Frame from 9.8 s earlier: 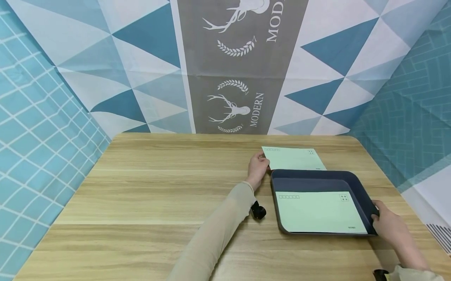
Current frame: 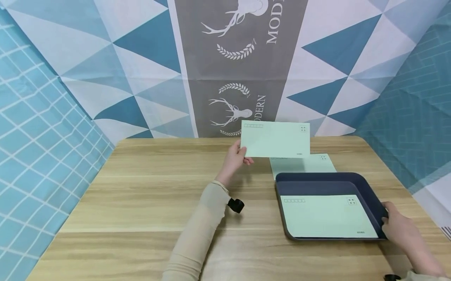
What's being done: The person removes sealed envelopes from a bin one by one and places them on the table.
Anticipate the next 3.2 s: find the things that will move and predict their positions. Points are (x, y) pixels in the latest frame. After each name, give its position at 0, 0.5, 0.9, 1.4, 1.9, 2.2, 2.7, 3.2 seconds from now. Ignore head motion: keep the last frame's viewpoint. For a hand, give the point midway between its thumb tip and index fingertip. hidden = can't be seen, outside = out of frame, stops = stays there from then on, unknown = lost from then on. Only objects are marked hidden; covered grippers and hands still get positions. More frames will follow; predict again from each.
pale green envelope: (276, 140) (252, 140) (241, 143) (238, 145) stops
left hand: (244, 145) (222, 151) (213, 154) (210, 151) stops

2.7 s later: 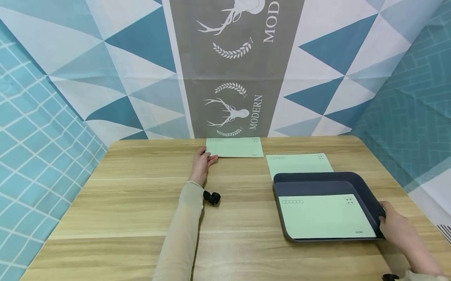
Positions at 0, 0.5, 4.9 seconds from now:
left hand: (203, 150) (205, 150) (296, 203)

